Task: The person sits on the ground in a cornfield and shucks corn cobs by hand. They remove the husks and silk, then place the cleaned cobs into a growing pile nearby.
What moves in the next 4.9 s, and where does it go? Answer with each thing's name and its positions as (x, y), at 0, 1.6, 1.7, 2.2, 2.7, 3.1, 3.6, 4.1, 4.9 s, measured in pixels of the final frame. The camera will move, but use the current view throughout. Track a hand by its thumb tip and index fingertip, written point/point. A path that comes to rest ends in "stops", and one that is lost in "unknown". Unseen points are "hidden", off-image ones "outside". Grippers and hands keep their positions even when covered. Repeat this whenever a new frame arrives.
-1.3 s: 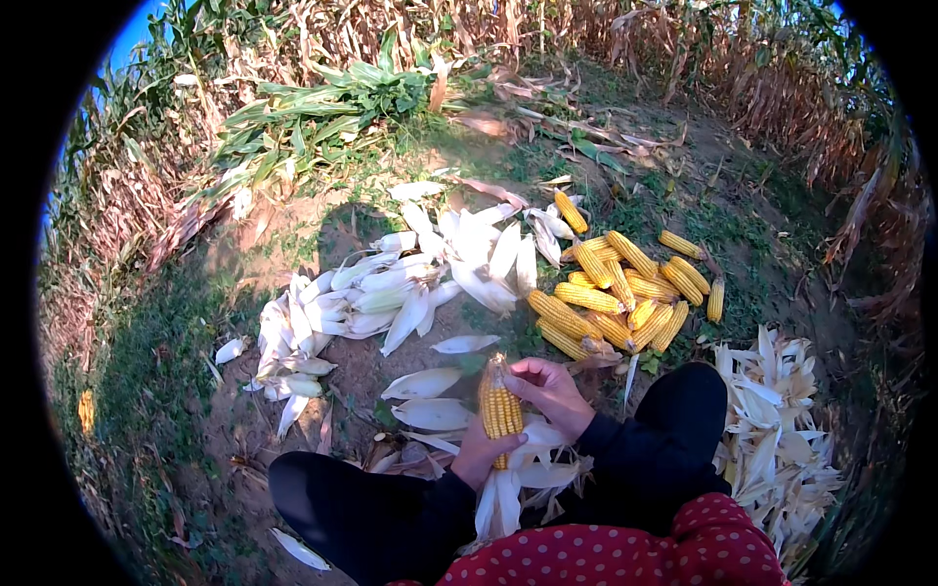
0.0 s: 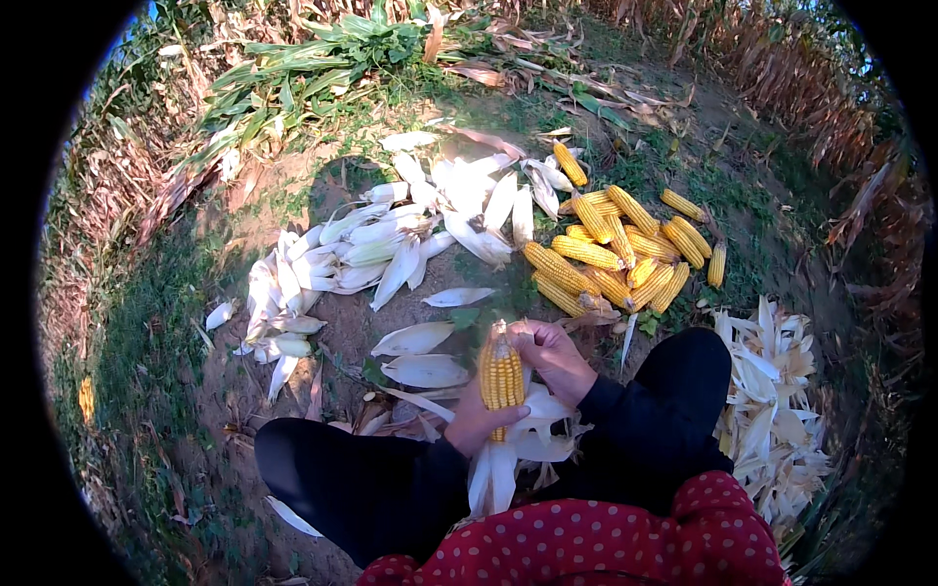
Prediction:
yellow corn cob: (501, 379) (495, 375) (493, 376) (459, 366) (456, 369) (475, 370) (419, 359) (421, 361) (449, 380)
bunch of pale corn husks: (513, 444) (518, 441) (518, 441) (508, 415) (506, 414) (513, 422) (490, 401) (493, 399) (521, 442)
left hand: (526, 410)/(514, 370) (511, 404)/(508, 359) (510, 399)/(507, 357) (474, 381)/(475, 348) (479, 391)/(479, 354) (497, 396)/(492, 356) (438, 366)/(431, 338) (423, 358)/(416, 339) (467, 377)/(447, 351)
right hand: (513, 334)/(502, 346) (509, 337)/(505, 343) (511, 336)/(507, 341) (528, 325)/(525, 330) (498, 350)/(492, 327) (500, 352)/(499, 349) (513, 373)/(515, 362) (505, 365)/(510, 371) (476, 429)/(465, 399)

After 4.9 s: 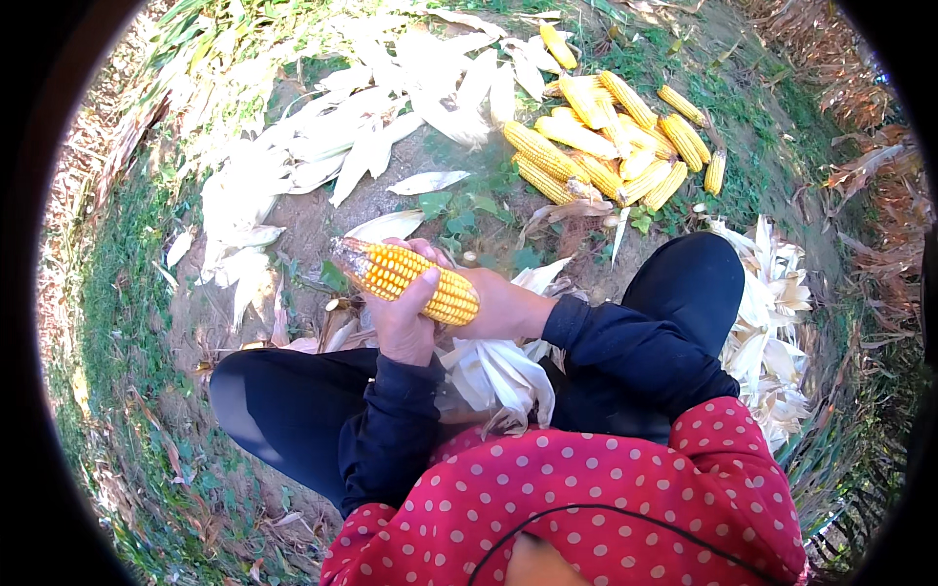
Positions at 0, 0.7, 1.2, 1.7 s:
yellow corn cob: (412, 283) (418, 293) (378, 266) (426, 248)
bunch of pale corn husks: (501, 349) (522, 318) (523, 351) (764, 377)
left hand: (434, 278)/(408, 247) (425, 278)/(432, 252) (360, 239)/(362, 239) (394, 221)/(407, 217)
right hand: (449, 338)/(435, 302) (480, 339)/(464, 308) (494, 438)/(484, 427) (795, 370)/(823, 355)

